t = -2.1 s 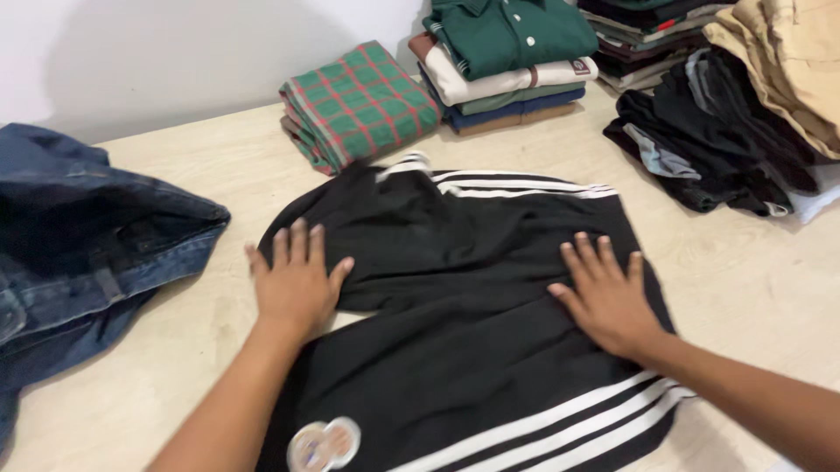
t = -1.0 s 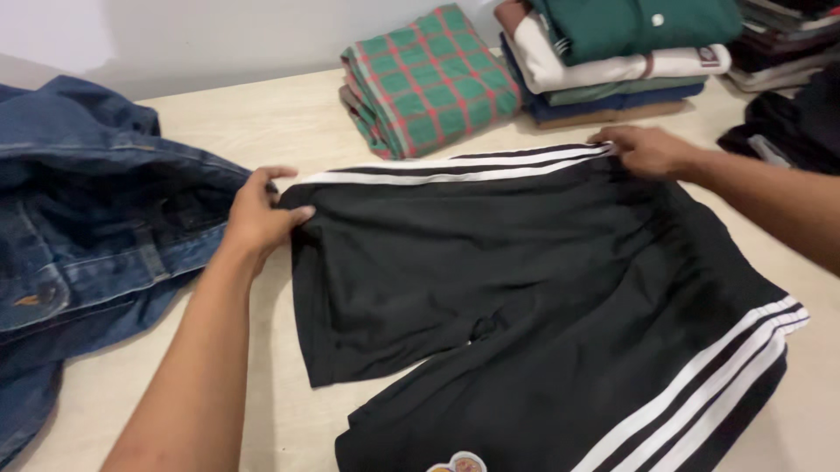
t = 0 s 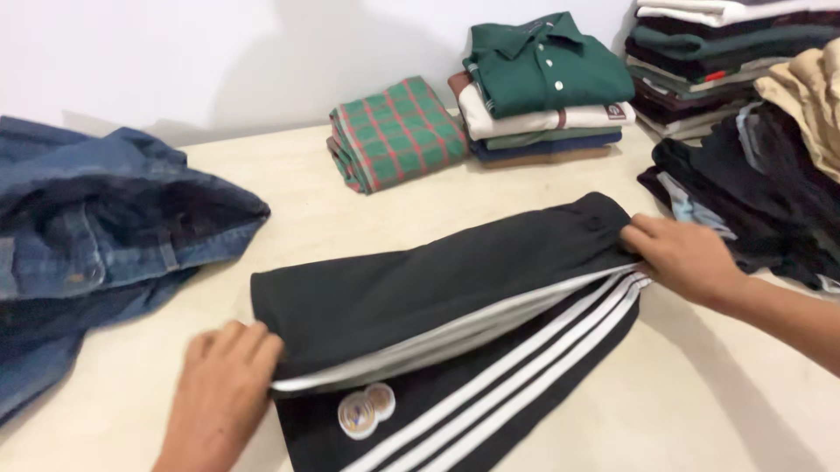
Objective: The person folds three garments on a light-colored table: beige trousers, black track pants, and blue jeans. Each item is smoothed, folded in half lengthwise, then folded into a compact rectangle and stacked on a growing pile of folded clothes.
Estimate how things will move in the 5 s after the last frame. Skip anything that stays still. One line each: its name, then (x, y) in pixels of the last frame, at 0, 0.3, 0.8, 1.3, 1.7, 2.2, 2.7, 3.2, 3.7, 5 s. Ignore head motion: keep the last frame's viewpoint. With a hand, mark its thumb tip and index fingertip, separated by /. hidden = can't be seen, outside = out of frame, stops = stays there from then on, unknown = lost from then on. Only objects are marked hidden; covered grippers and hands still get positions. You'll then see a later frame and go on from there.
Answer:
black track shorts with white stripes: (453, 321) (473, 341) (493, 370) (494, 378) (481, 368) (484, 375) (477, 366) (488, 342) (485, 292) (451, 354)
left hand: (264, 374)/(276, 351) (295, 415)/(293, 381) outside outside/(349, 465) outside outside outside outside (154, 314)/(159, 275) (340, 335)/(335, 289)
right hand: (635, 266)/(631, 243) (658, 257)/(652, 238) (675, 282)/(647, 265) (640, 254)/(638, 236) (634, 256)/(622, 239) (636, 236)/(628, 221) (638, 295)/(625, 254) (638, 261)/(622, 237) (748, 149)/(718, 146) (534, 325)/(533, 278)

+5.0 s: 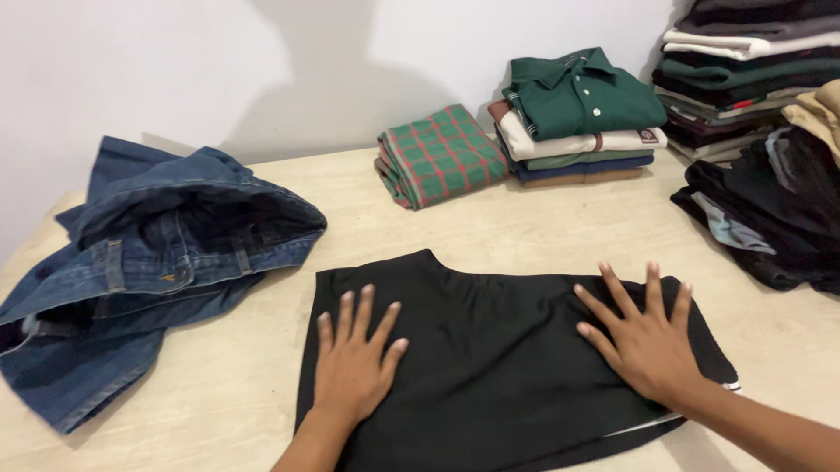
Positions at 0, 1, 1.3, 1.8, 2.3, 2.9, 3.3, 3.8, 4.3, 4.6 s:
black track shorts with white stripes: (505, 361) (496, 357) (494, 364) (464, 335) (462, 198) (473, 195) (481, 320) (486, 335) (495, 342) (487, 329)
left hand: (397, 342)/(390, 299) (441, 322)/(415, 310) (437, 308)/(415, 331) (354, 221)/(379, 239) (319, 115)/(279, 87) (364, 141)/(366, 113) (440, 451)/(428, 428) (448, 301)/(413, 283) (455, 286)/(427, 261) (422, 271)/(363, 249)
right hand: (585, 333)/(582, 286) (582, 354)/(609, 388) (586, 353)/(590, 378) (597, 219)/(575, 233) (639, 56)/(633, 60) (595, 120)/(603, 84) (631, 364)/(598, 363) (522, 295)/(534, 260) (524, 261)/(531, 268) (505, 249)/(525, 225)

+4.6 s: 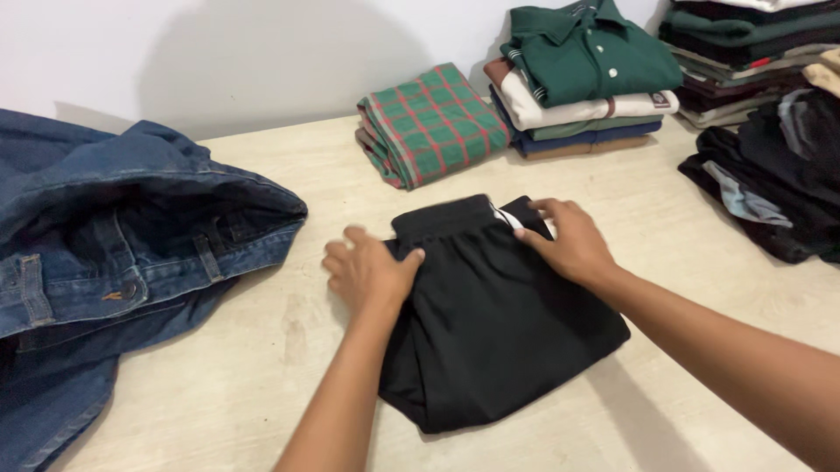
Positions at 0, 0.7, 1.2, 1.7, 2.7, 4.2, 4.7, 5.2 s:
black track shorts with white stripes: (492, 315) (517, 328) outside outside hidden hidden outside outside
blue jeans: (118, 262) (118, 262) (118, 262) (118, 262) (118, 262) (333, 297) (369, 300) (389, 327)
left hand: (419, 253)/(350, 230) (426, 336)/(392, 336) (725, 241)/(630, 183) outside (754, 244)/(659, 213) (490, 384)/(470, 366) (411, 438)/(414, 428) (326, 258)/(328, 292)
right hand: (511, 227)/(531, 199) (529, 275)/(535, 278) (777, 177)/(750, 200) outside unknown

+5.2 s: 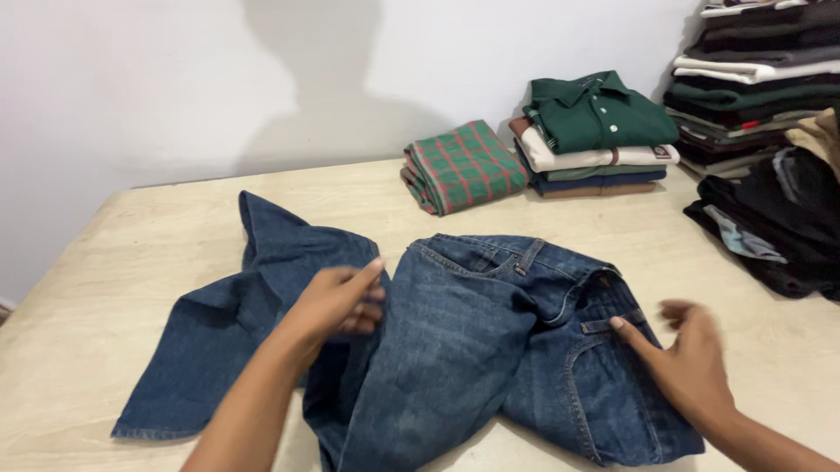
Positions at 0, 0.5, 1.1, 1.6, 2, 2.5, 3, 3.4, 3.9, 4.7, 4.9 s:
blue jeans: (420, 347) (438, 328) (387, 293) (381, 279) (452, 159) (505, 134) (486, 237) (471, 265) (462, 288) (442, 315) (552, 310)
left hand: (380, 262)/(378, 293) (451, 208)/(454, 208) (284, 213)/(305, 180) (292, 186)/(276, 186) outside outside (503, 50)/(477, 88) (541, 145)/(498, 138) (532, 179)/(511, 144) (552, 249)/(521, 227) (703, 268)/(677, 239)
right hand: (615, 322)/(654, 316) (602, 347)/(601, 362) (591, 302)/(612, 296) (593, 219)/(597, 193) outside outside (566, 63)/(535, 79) (564, 102)/(516, 110) (527, 209)/(512, 124) (511, 313)/(523, 245) (682, 287)/(662, 263)

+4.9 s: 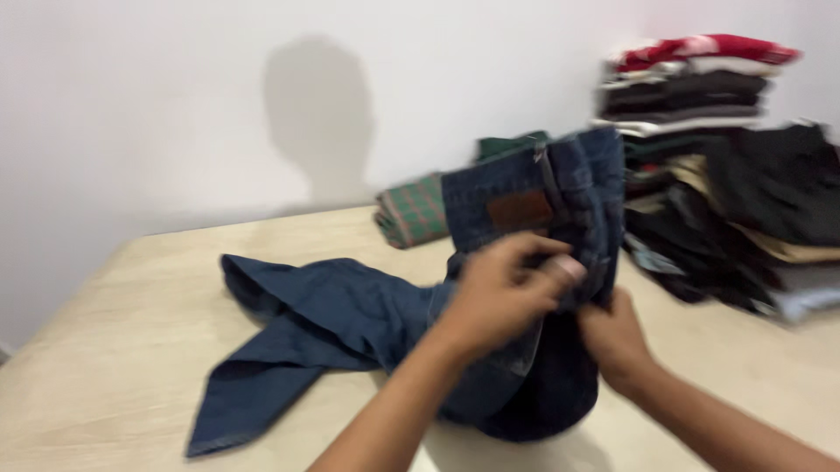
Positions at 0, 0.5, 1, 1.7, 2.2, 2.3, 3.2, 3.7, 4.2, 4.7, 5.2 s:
blue jeans: (459, 315) outside outside (382, 356) (350, 351) (347, 348) (333, 314) (342, 311) (329, 310) (345, 322) (384, 302)
left hand: (548, 270)/(540, 253) outside outside/(686, 134) (338, 362)/(351, 346) (235, 290)/(262, 284) (226, 289)/(248, 278) (96, 330)/(71, 337) (353, 336)/(363, 333) (465, 329)/(447, 352) (297, 353)/(303, 329) (290, 344)/(283, 321)
right hand: (573, 300)/(562, 283) outside outside (425, 341)/(431, 306) (472, 400)/(516, 416) (474, 409)/(508, 426) (414, 230)/(420, 224) (540, 376)/(558, 361) (510, 404)/(515, 406) (530, 396)/(537, 390) (602, 283)/(604, 271)

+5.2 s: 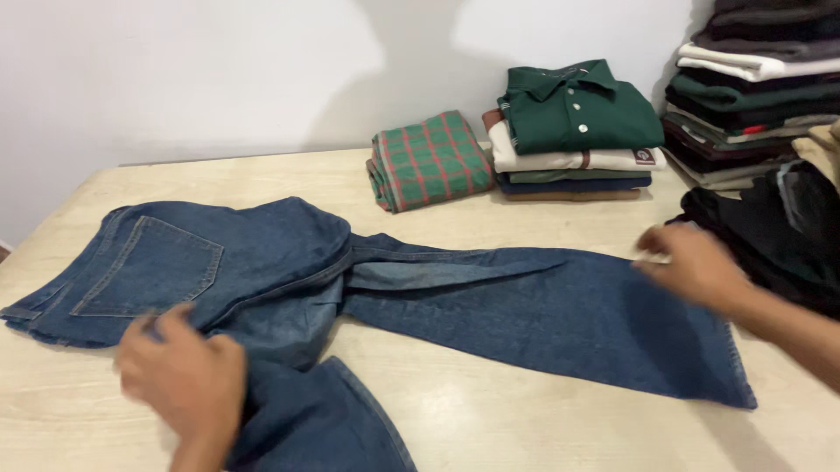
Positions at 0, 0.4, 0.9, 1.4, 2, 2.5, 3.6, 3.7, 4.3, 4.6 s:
blue jeans: (335, 288) (348, 297) (362, 310) (307, 290) (274, 278) (286, 283) (341, 296) (343, 300) (374, 309) (382, 308)
left hand: (207, 342)/(202, 313) (313, 313)/(312, 285) (213, 256)/(209, 267) (257, 183)/(255, 181) (293, 368)/(299, 357) (301, 386)/(303, 381) (442, 372)/(446, 370) (448, 395)/(450, 386) (600, 413)/(599, 389) (605, 393)/(601, 392)
right hand: (629, 272)/(635, 255) (576, 385)/(571, 351) (626, 375)/(646, 379) (530, 291)/(549, 287) (343, 243)/(359, 235) (366, 223)/(374, 225) (452, 260)/(448, 259) (458, 253)/(456, 252) (575, 280)/(576, 279) (582, 279)/(586, 280)

